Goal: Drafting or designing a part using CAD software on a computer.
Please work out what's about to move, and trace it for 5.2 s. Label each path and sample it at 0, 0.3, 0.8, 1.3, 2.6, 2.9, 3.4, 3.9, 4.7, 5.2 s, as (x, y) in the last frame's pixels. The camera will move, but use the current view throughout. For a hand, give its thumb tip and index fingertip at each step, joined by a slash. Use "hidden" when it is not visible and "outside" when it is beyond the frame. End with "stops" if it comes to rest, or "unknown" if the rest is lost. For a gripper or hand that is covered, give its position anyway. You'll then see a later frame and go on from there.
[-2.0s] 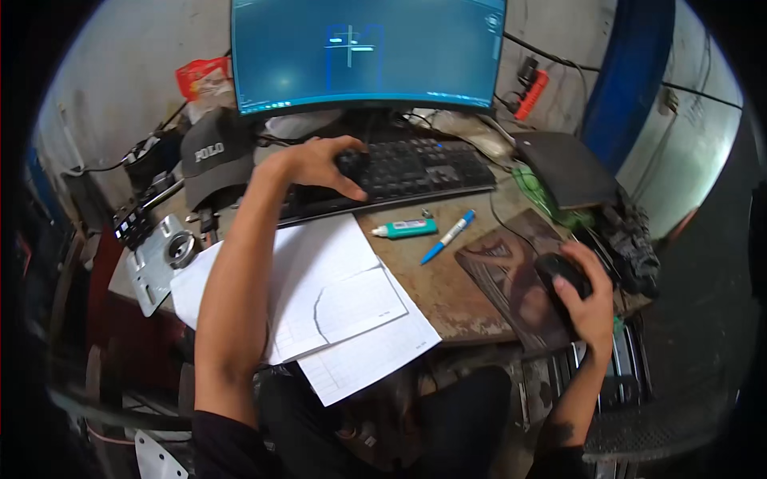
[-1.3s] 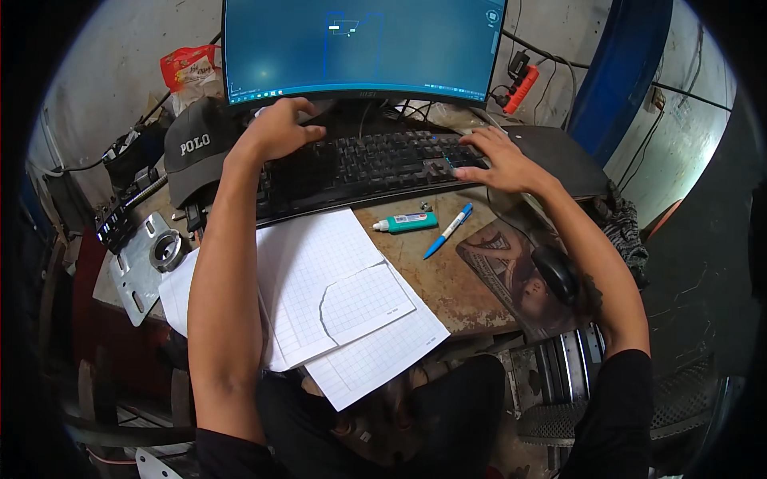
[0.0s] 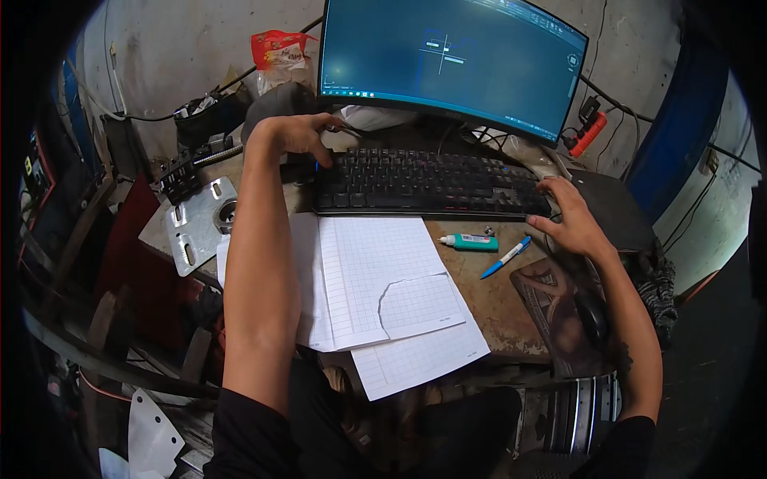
left hand: (325, 170)/(340, 129) (339, 159)/(349, 118) (341, 165)/(354, 127) (334, 168)/(349, 129) (346, 150)/(343, 131) (332, 153)/(338, 132) (343, 140)/(336, 124) (352, 144)/(340, 125) stops
right hand: (534, 222)/(543, 189) (532, 221)/(540, 189) (524, 224)/(537, 194) (534, 233)/(549, 202) (596, 308)/(603, 286) (589, 325)/(599, 300) (586, 329)/(590, 304) stops

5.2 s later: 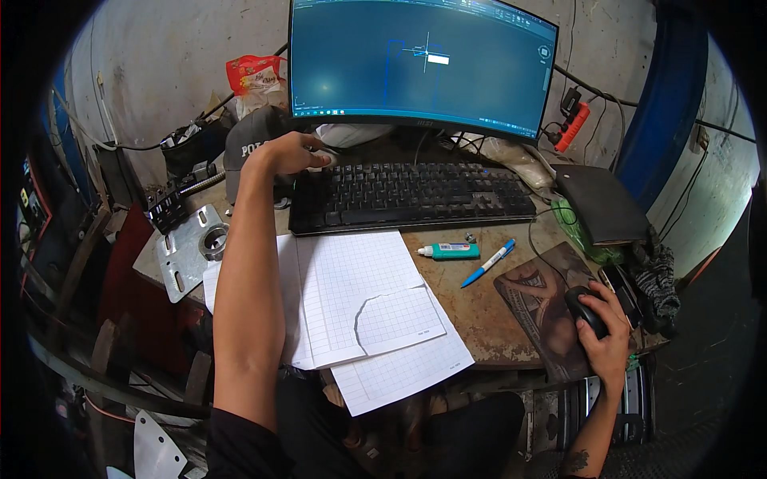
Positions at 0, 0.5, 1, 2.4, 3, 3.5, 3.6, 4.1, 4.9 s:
right hand: (582, 327)/(585, 301) (581, 328)/(584, 301) (581, 331)/(584, 304) (576, 328)/(581, 301) (578, 323)/(584, 298) (579, 319)/(584, 295) (579, 319)/(584, 295) (577, 322)/(582, 297) (521, 231)/(523, 197)

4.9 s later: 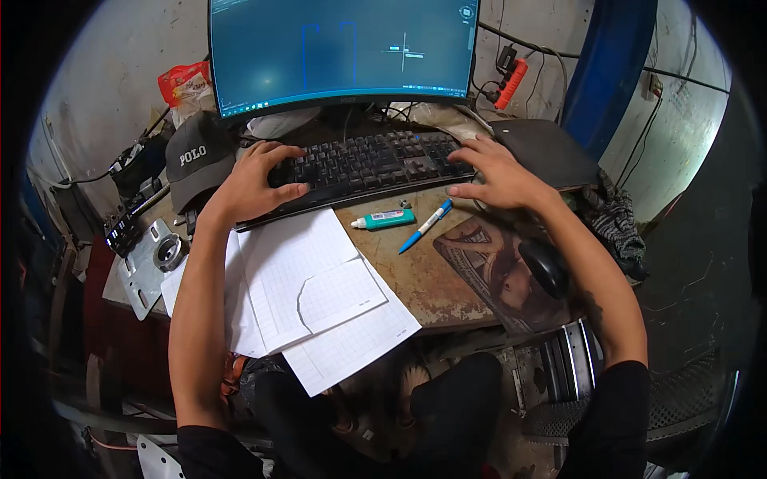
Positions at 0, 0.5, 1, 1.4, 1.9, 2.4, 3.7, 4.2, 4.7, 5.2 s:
left hand: (302, 188)/(297, 155) (224, 176)/(233, 174) (220, 186)/(242, 180) (223, 180)/(236, 173) (257, 179)/(257, 159) (303, 180)/(281, 151) (272, 156)/(259, 152) (273, 156)/(259, 152) (252, 155)/(243, 152) (246, 156)/(238, 153)
right hand: (457, 190)/(456, 157) (441, 177)/(446, 147) (457, 184)/(462, 152) (447, 185)/(451, 154) (439, 182)/(448, 148) (455, 177)/(464, 144) (531, 273)/(536, 245) stops

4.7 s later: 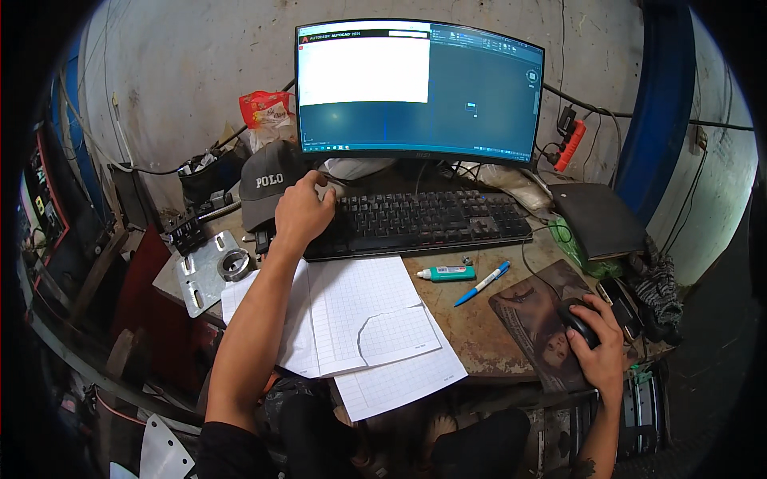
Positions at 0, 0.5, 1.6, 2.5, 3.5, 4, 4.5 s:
left hand: (330, 191)/(321, 185) (324, 190)/(316, 186) (336, 192)/(332, 187) (343, 222)/(357, 215) (407, 232)/(401, 181) (402, 230)/(393, 189) (400, 229)/(390, 193)

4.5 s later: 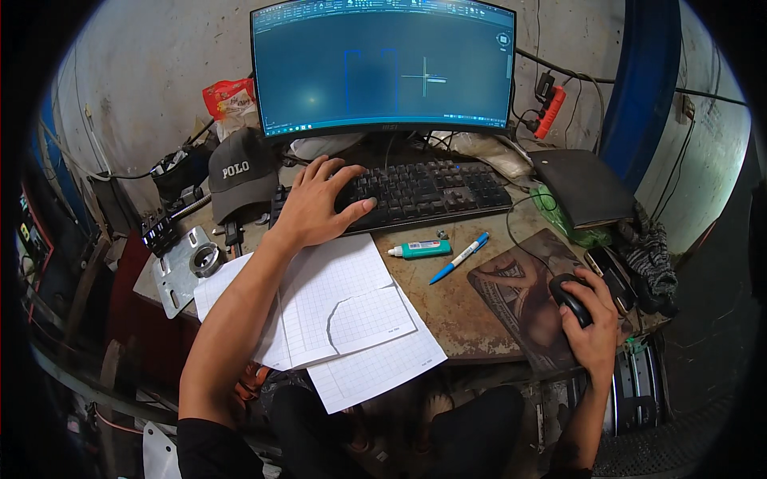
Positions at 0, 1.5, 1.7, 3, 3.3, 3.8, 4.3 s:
left hand: (370, 206)/(357, 170) (361, 203)/(350, 169) (344, 190)/(327, 165) (328, 181)/(315, 162) (339, 194)/(330, 174) (351, 228)/(343, 193) (336, 231)/(326, 192)

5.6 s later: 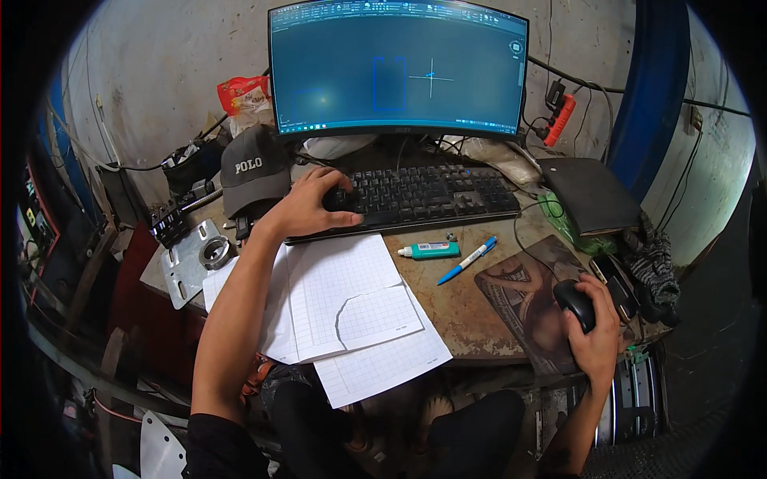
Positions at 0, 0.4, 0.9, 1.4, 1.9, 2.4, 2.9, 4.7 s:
left hand: (356, 222)/(346, 190) (357, 221)/(347, 188) (433, 221)/(429, 175) (452, 228)/(444, 180) (361, 231)/(356, 188) (380, 229)/(378, 190) (392, 204)/(388, 167) (368, 204)/(362, 187)

